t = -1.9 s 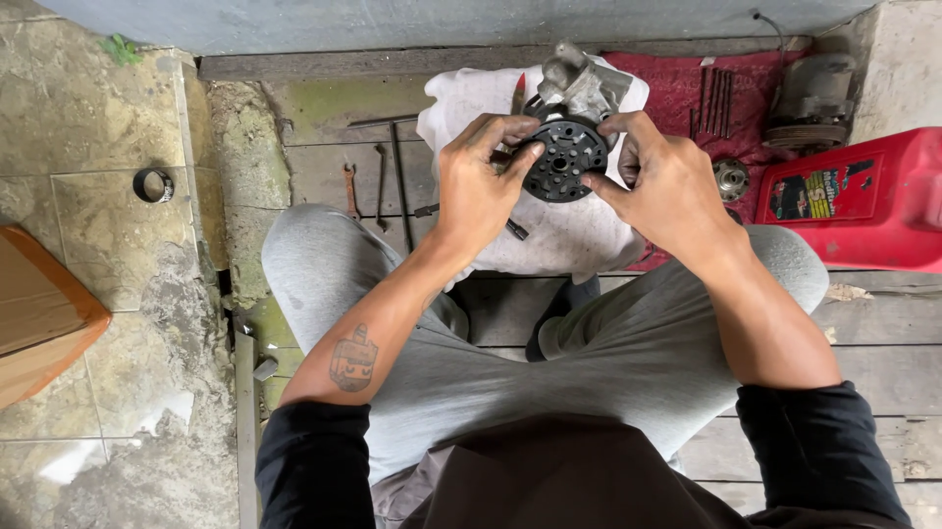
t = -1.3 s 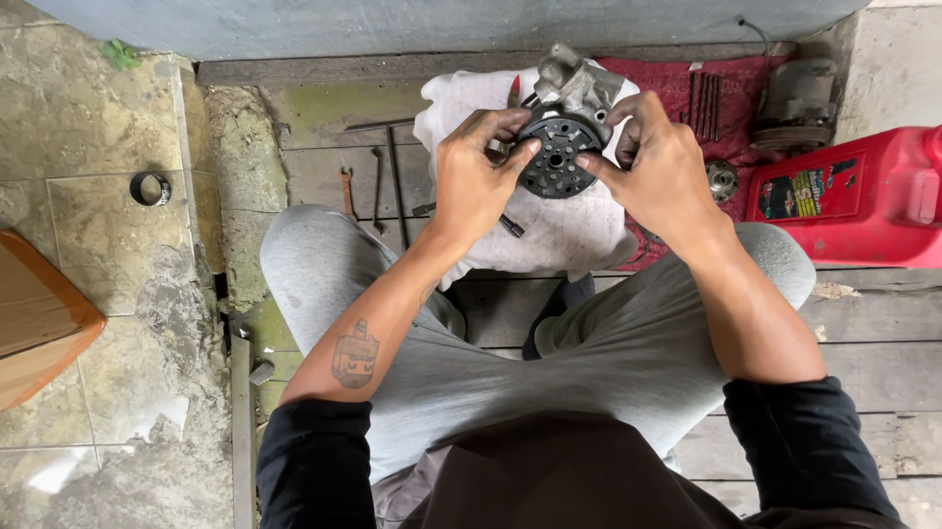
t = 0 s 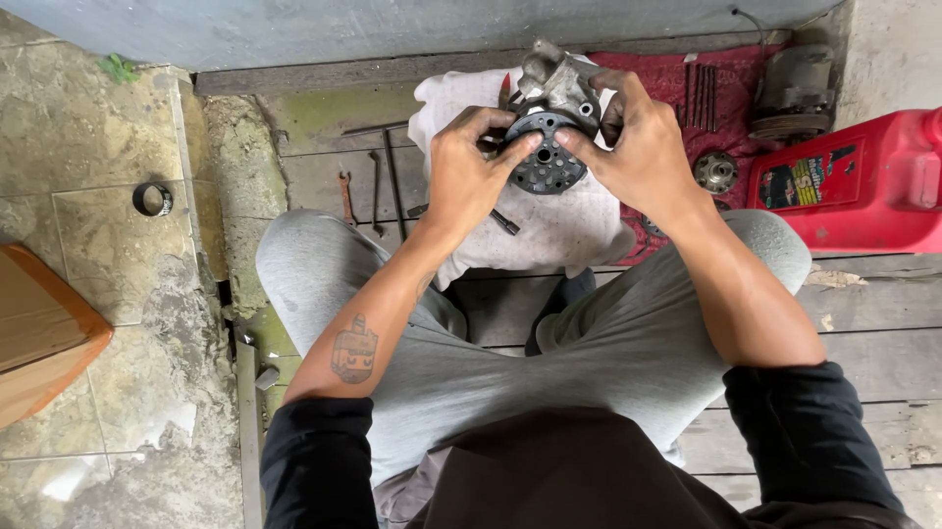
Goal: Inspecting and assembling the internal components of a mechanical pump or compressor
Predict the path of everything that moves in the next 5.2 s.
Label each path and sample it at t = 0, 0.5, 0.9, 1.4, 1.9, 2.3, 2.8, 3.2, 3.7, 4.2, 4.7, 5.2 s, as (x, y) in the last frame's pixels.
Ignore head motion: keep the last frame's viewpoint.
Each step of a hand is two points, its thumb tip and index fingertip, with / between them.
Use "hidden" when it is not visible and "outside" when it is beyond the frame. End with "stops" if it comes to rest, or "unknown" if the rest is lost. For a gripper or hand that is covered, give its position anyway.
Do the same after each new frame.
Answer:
left hand: (536, 143)/(515, 123) (533, 139)/(516, 126) (522, 141)/(515, 123) (533, 167)/(517, 127) (497, 135)/(505, 115) (519, 151)/(516, 129) (529, 146)/(529, 139) (460, 89)/(466, 72) (457, 98)/(457, 89) (522, 125)/(534, 60) (528, 125)/(523, 70) (522, 139)/(525, 60)
right hand: (567, 137)/(598, 82) (575, 130)/(624, 73) (580, 147)/(610, 80) (565, 170)/(610, 69) (639, 107)/(620, 94) (599, 121)/(608, 109) (571, 151)/(586, 118) (630, 95)/(646, 60) (626, 85)/(638, 57) (584, 126)/(597, 71) (601, 123)/(596, 75) (583, 131)/(599, 74)

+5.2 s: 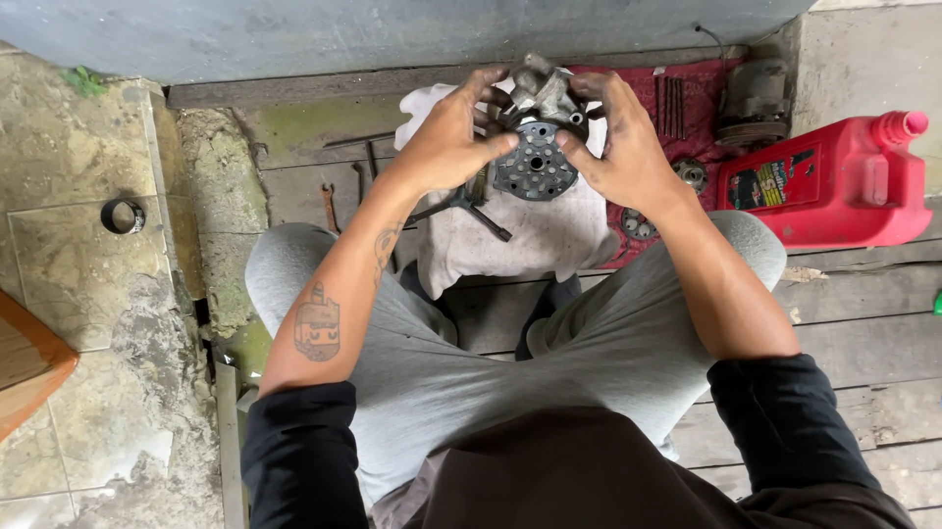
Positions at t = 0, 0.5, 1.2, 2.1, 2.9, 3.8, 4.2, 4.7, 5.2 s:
dark round perforated valve plate: (536, 160) (528, 160) (534, 160) (539, 159) (545, 154) (534, 159) (543, 151) (550, 149) (561, 141)
left hand: (506, 146)/(506, 71) (527, 153)/(503, 60) (530, 152)/(508, 63) (502, 168)/(510, 78) (512, 176)/(513, 77) (489, 180)/(504, 77) (490, 180)/(499, 76) (491, 172)/(499, 94) (490, 167)/(497, 90)
right hand: (564, 137)/(576, 83) (535, 154)/(562, 76) (541, 149)/(570, 79) (567, 158)/(570, 77) (546, 170)/(572, 70) (572, 164)/(567, 76) (562, 187)/(550, 88) (590, 140)/(584, 68) (647, 27)/(649, 31)

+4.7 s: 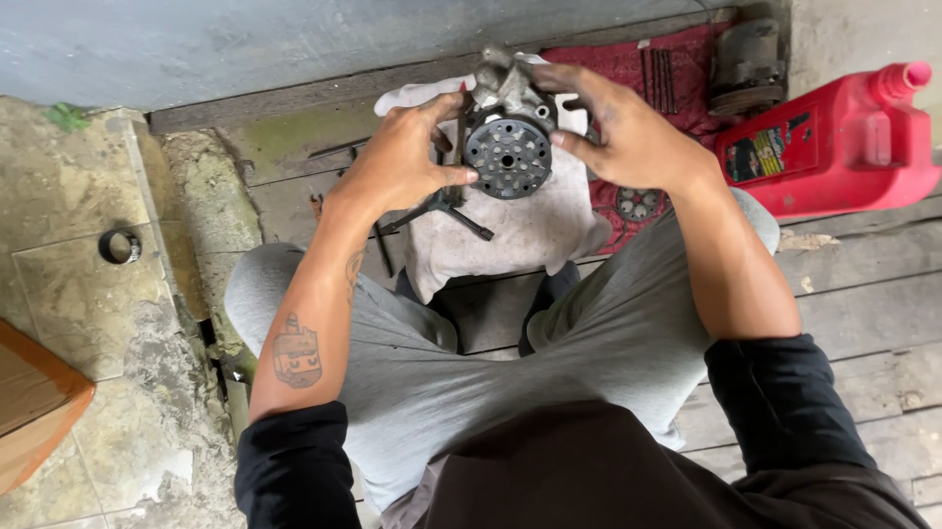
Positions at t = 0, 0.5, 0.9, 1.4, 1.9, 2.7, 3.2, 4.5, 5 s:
dark round perforated valve plate: (508, 159) (520, 149) (524, 139) (505, 130) (503, 172) (503, 172) (503, 172) (503, 172) (509, 158)
grey metal compressor body: (512, 100) (520, 94) (524, 89) (505, 82) (513, 119) (513, 119) (513, 119) (513, 119) (522, 98)
grey metal compressor end cover with mounting lugs: hidden (588, 137) (588, 137) (573, 134) (641, 24) (445, 173) (401, 86) (400, 107) (406, 99)
left hand: (462, 181)/(463, 100) (462, 176)/(461, 97) (462, 177)/(453, 99) (452, 173)/(445, 101) (448, 132)/(435, 43) (451, 152)/(418, 29) (401, 94)/(397, 42) (331, 91)/(405, 36) (403, 103)/(407, 60)
right hand: (558, 140)/(542, 67) (619, 10)/(622, 13) (594, 138)/(614, 119) (574, 145)/(572, 134) (646, 36)/(665, 23) (531, 81)/(497, 38) (508, 115)/outside (566, 36)/outside (530, 130)/(529, 48)

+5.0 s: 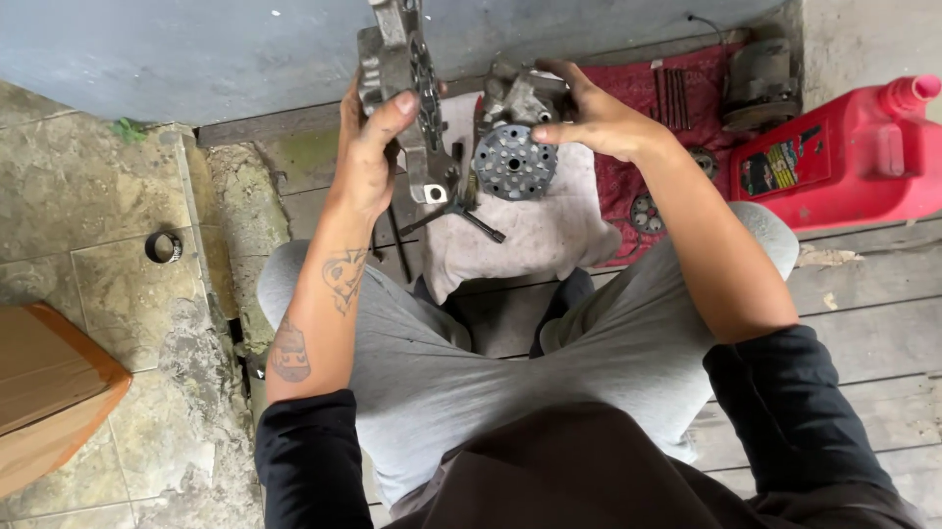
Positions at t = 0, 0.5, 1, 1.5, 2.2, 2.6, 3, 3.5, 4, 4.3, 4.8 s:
grey metal compressor end cover with mounting lugs: (402, 91) (434, 116) (423, 164) (415, 166) (424, 176) (425, 162) (443, 152) (500, 161) (508, 151) (505, 153) (488, 91)
left hand: (412, 107)/(418, 70) (435, 150)/(445, 79) (370, 169)/(399, 159) (366, 191)/(404, 150) (367, 206)/(450, 114) (378, 193)/(419, 138) (485, 195)/(441, 115) (531, 202)/(469, 125) (528, 205)/(463, 117) (521, 204)/(459, 120) (456, 158)/(367, 61)
right hand: (537, 139)/(539, 64) (532, 149)/(538, 66) (532, 156)/(552, 58) (543, 111)/(572, 12) (547, 110)/(555, 81) (554, 110)/(562, 84) (544, 116)/(548, 90) (522, 167)/(517, 136) (545, 133)/(542, 106) (541, 126)/(534, 103) (551, 148)/(551, 104)

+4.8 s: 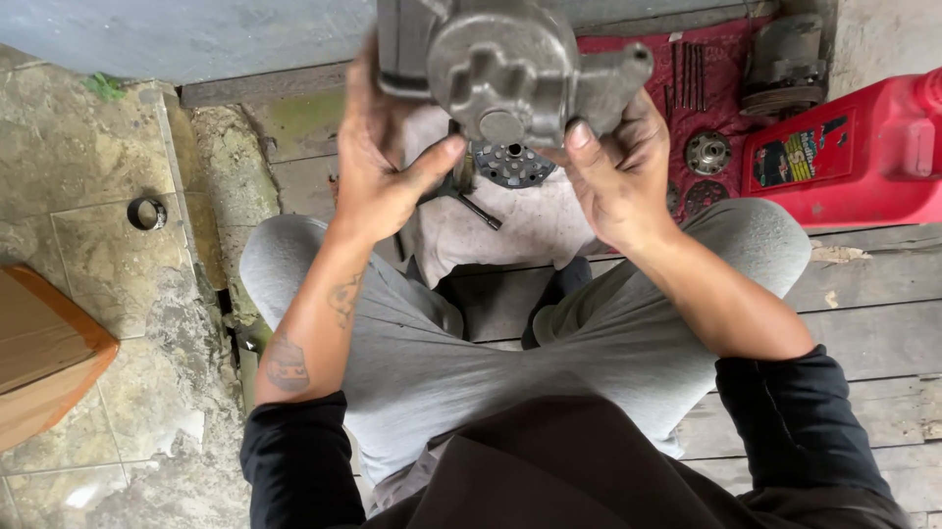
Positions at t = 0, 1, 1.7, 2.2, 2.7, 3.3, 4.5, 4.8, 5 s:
dark round perforated valve plate: (515, 159) (515, 159) (515, 159) (514, 148) (515, 123) (510, 113) hidden hidden hidden
grey metal compressor body: (530, 86) (530, 86) (530, 86) (534, 94) (558, 101) (566, 101) (535, 118) (521, 116) (516, 116)
grey metal compressor end cover with mounting lugs: (503, 71) (521, 111) (446, 126) (423, 109) (433, 115) (439, 98) (454, 113) stops
left hand: (464, 144)/(367, 28) (503, 199)/(392, 37) (473, 162)/(466, 134) (463, 132)/(441, 126) (469, 160)/(441, 83) (462, 158)/(444, 65) (478, 176)/(462, 75) stops
right hand: (571, 140)/(575, 89) (613, 116)/(665, 41) (582, 66)/(616, 20) (537, 137)/(558, 72) (557, 121)/(609, 91) (537, 153)/(600, 111) (510, 178)/(558, 95) (505, 177)/(530, 80) (505, 172)/(526, 83)

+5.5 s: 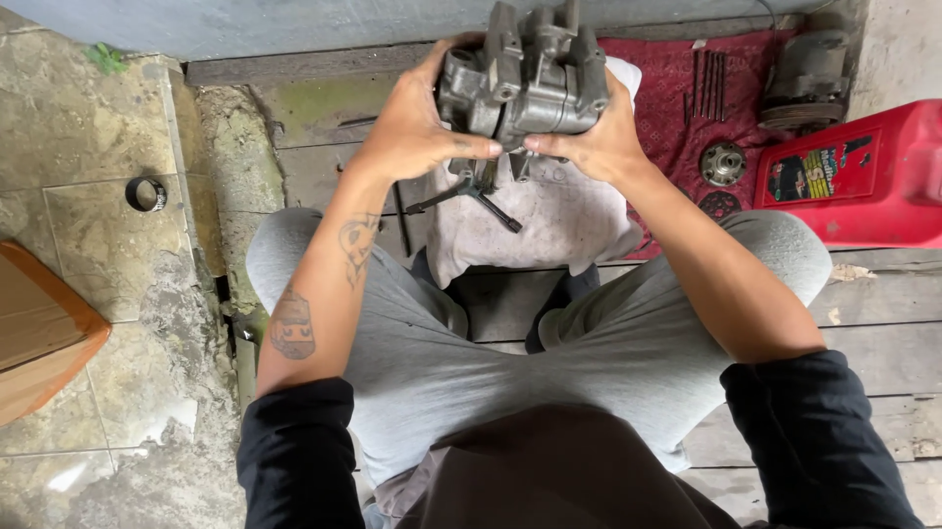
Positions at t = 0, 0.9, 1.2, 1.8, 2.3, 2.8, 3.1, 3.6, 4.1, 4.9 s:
grey metal compressor end cover with mounting lugs: (478, 88) (453, 68) (454, 68) (458, 72) (469, 71) (470, 70) (461, 65) stops
left hand: (495, 158)/(486, 43) (472, 121)/(465, 49) (472, 118)/(465, 50) (479, 124)/(471, 47) (493, 118)/(478, 42) (490, 130)/(476, 32) (484, 117)/(475, 31) (472, 114)/(467, 41) (475, 116)/(469, 37) (482, 111)/(474, 43)
right hand: (529, 149)/(553, 68) (518, 126)/(547, 56) stops

